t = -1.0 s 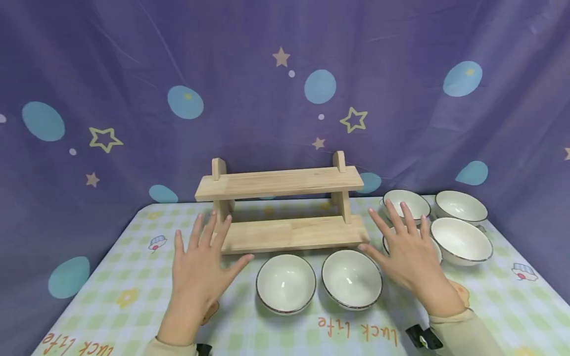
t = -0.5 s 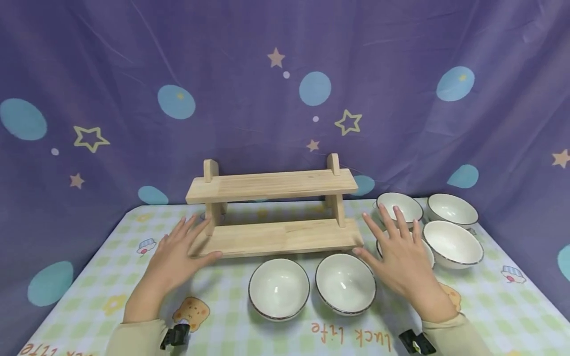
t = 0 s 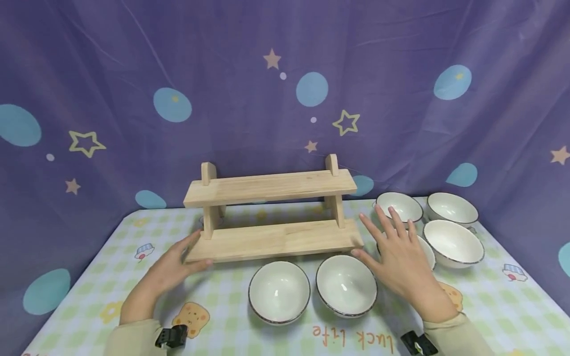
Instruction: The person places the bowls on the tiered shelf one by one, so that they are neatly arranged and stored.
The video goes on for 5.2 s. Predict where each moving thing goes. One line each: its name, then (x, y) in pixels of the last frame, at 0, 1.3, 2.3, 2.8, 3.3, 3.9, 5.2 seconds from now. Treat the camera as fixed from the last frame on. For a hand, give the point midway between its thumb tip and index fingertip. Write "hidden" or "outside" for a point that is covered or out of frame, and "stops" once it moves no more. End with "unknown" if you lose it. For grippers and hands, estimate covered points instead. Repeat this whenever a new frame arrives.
white bowl with dark rim: (280, 293) (280, 293) (280, 293) (280, 293) (279, 293) (277, 293) (263, 271)
right hand: (349, 233) (312, 261) (282, 262) (276, 267) (279, 267) (278, 267) (275, 245)

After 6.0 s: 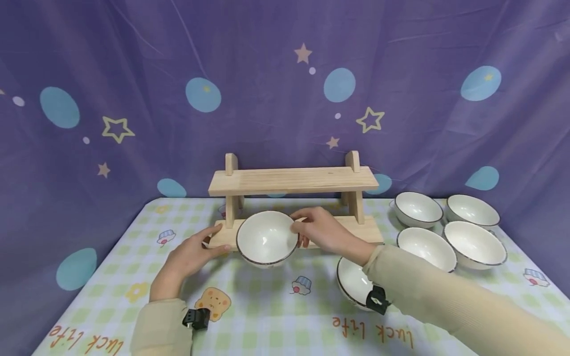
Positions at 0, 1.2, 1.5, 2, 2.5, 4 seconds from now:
white bowl with dark rim: (267, 239) (254, 200) (251, 192) (251, 181) (250, 173) (247, 167)
right hand: (283, 222) (271, 193) (268, 185) (267, 174) (266, 169) (261, 163)

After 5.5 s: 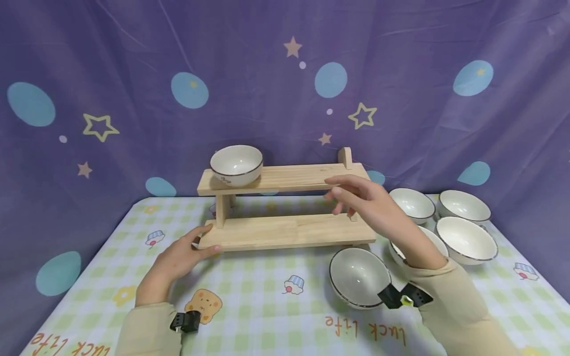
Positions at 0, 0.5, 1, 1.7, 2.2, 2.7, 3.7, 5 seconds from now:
white bowl with dark rim: (360, 278) (360, 278) (360, 278) (360, 278) (361, 277) (360, 278) (361, 283) (346, 274)
right hand: (321, 186) (351, 207) (363, 231) (363, 246) (362, 259) (361, 262) (365, 265) (355, 254)

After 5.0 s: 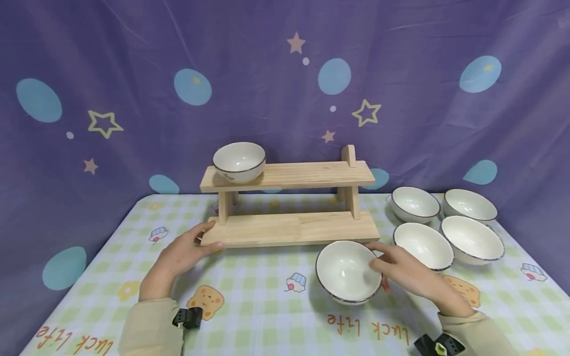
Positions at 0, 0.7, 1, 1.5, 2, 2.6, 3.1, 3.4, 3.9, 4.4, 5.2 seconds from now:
white bowl with dark rim: (348, 272) (348, 245) (349, 237) (343, 230) (334, 224) (323, 216) (319, 208) (318, 202) (314, 192) (306, 180) (297, 166)
right hand: (358, 253) (364, 238) (362, 235) (356, 227) (346, 220) (337, 214) (333, 206) (332, 201) (329, 191) (321, 179) (312, 166)

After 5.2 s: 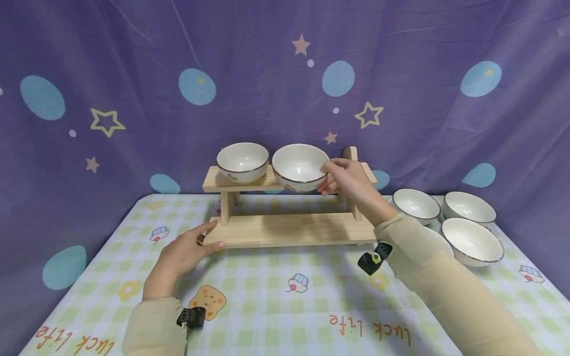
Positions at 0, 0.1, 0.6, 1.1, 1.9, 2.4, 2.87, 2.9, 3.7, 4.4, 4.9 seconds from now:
right hand: (316, 167) (315, 166) (315, 161) (314, 163) (309, 163) (310, 161) (315, 165) (316, 166) (357, 190) (403, 209) (434, 218)

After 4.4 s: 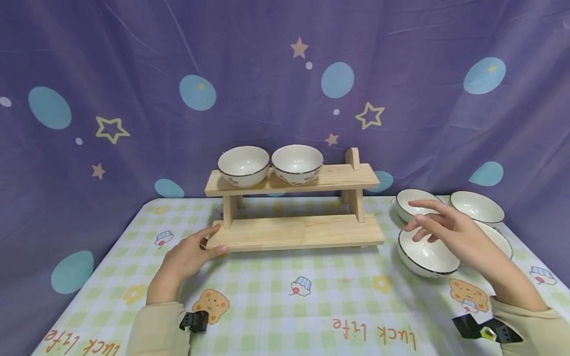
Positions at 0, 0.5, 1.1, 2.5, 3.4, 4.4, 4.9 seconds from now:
white bowl with dark rim: (428, 252) (428, 252) (428, 252) (431, 254) (434, 256) (447, 260) (441, 257)
right hand: (405, 210) (437, 219) (458, 236) (438, 245) (439, 246) (444, 245) (441, 239)

